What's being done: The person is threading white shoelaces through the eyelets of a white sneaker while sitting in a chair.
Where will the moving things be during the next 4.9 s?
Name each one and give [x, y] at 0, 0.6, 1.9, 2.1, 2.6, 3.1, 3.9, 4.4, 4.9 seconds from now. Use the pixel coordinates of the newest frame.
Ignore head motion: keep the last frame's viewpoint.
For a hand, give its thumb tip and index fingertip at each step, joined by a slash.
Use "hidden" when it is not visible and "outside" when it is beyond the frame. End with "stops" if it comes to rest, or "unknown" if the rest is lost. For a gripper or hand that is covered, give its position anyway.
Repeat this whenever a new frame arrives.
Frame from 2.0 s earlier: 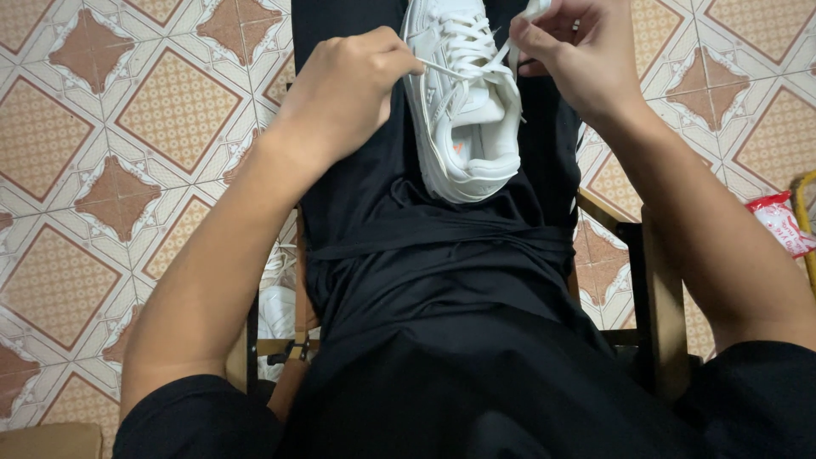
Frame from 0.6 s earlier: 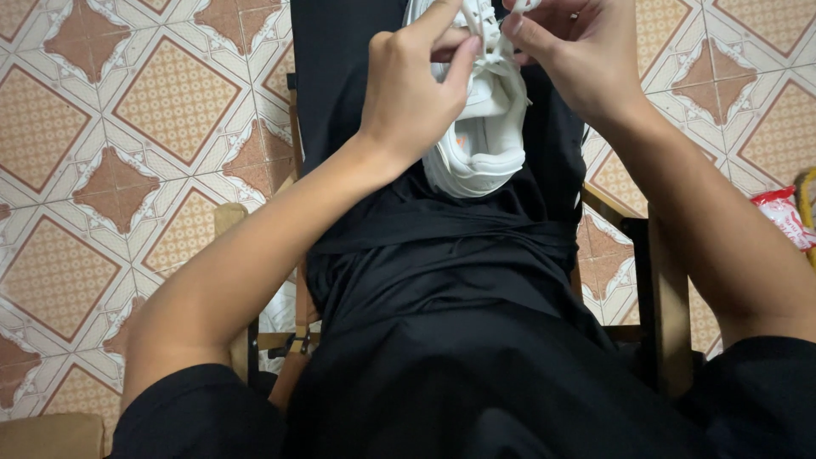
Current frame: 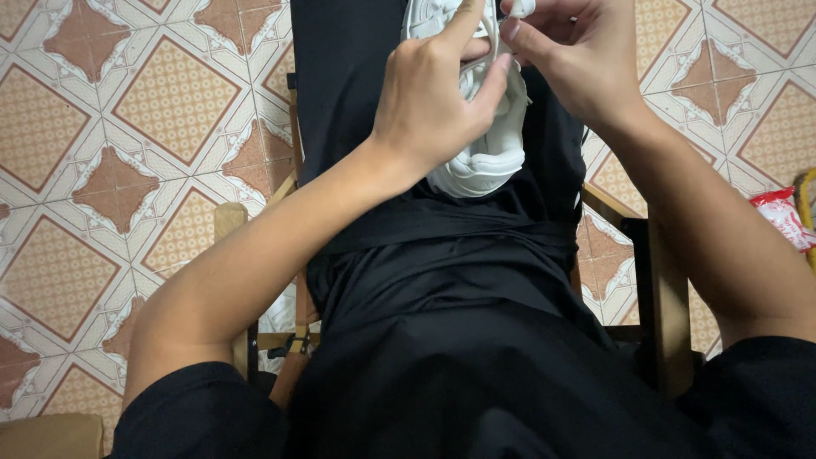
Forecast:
left hand: [503, 60]/outside [493, 40]/[487, 36] [486, 47]/[493, 37] [496, 52]/[504, 32] [509, 37]/[503, 49] [502, 32]/[491, 56] [509, 39]/[473, 79] [506, 37]/[474, 79] [494, 30]/[490, 67]
right hand: [502, 22]/[511, 35] [502, 33]/[509, 19] [492, 45]/[502, 36] [494, 45]/[503, 33] [495, 46]/[512, 30] [499, 40]/[508, 35] [493, 43]/[498, 48] [508, 30]/[515, 28] [498, 35]/[505, 32]

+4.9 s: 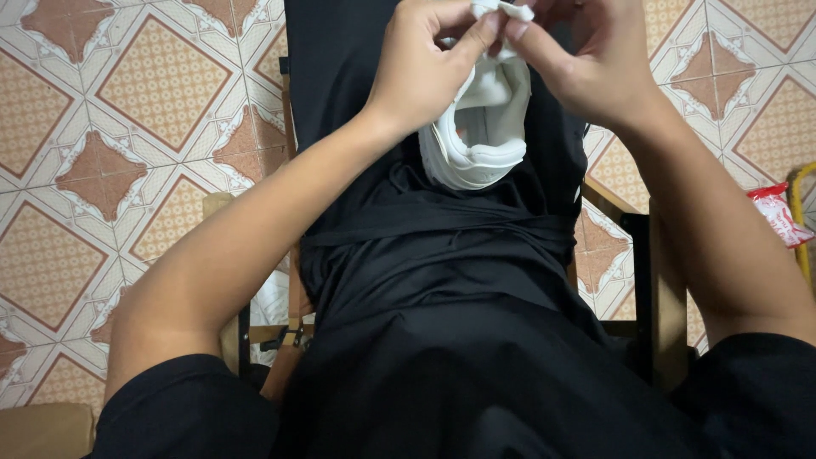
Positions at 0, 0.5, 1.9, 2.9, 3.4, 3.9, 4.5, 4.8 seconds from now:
white shoelace: [501, 13] [487, 13] [483, 21] [490, 36] [488, 24] [489, 27] [494, 33] [500, 36]
left hand: [502, 12]/[496, 52] [495, 15]/[505, 3] [496, 19]/outside [484, 32]/[517, 7] [463, 29]/outside [458, 32]/[501, 4] [465, 53]/[515, 48] [460, 56]/[508, 57]
right hand: [505, 18]/[513, 15] [491, 33]/[499, 38] [492, 40]/[498, 31] [495, 40]/[485, 24] [512, 16]/[510, 32] [507, 20]/[501, 28] [512, 22]/[503, 33] [531, 3]/[531, 22]

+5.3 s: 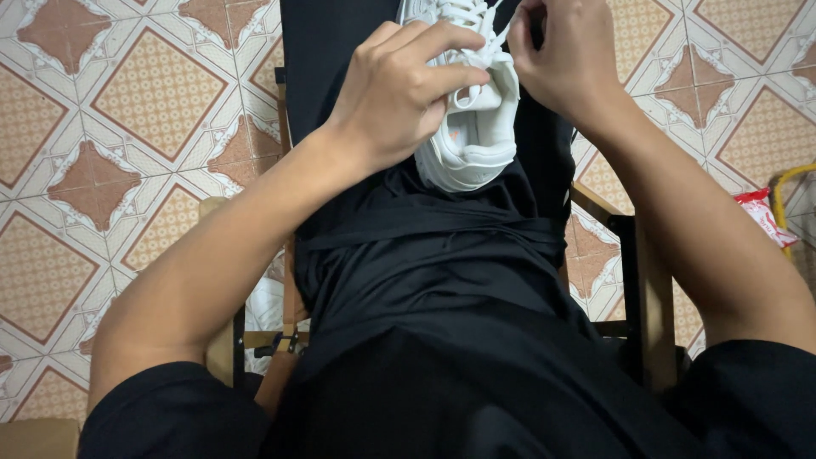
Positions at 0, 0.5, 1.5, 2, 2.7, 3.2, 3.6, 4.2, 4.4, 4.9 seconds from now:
white sneaker: [465, 92] [466, 90] [461, 88] [459, 79] stops
white shoelace: [490, 54] [490, 54] [469, 57] stops
left hand: [435, 80]/[481, 81] [434, 87]/[477, 93] [445, 20]/[434, 41] [440, 23]/[426, 51] [443, 26]/[431, 51] [445, 34]/[433, 59] [447, 41]/[430, 65] [443, 95]/[442, 78] [443, 97]/[440, 78] [442, 95]/[433, 80]
right hand: [523, 12]/[527, 23] [526, 15]/[531, 27] [402, 189]/[418, 172] [403, 168]/[419, 155] [406, 166]/[422, 153] [408, 164]/[422, 151] [412, 158]/[423, 144] stops

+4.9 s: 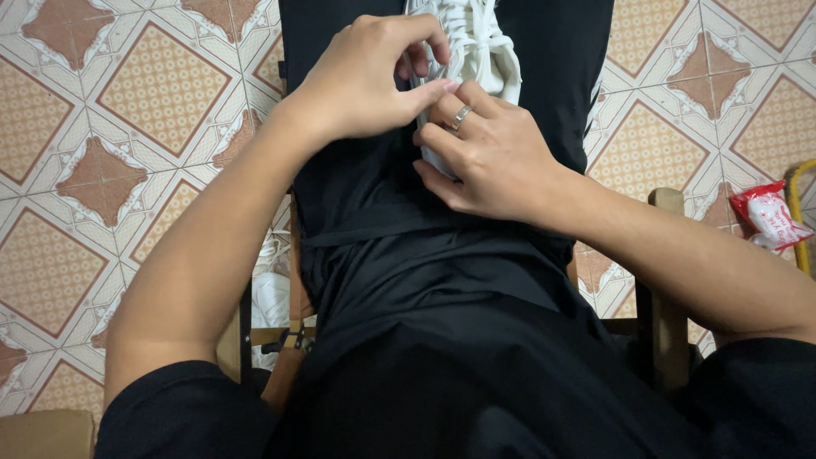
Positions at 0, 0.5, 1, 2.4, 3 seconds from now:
left hand: [449, 88]/[440, 72] [442, 89]/[438, 73] [445, 89]/[436, 73] [456, 83]/[429, 84] [446, 87]/[417, 97]
right hand: [418, 155]/[432, 137] [418, 156]/[432, 137] [419, 157]/[433, 136] [421, 145]/[444, 137] [511, 32]/[498, 32]

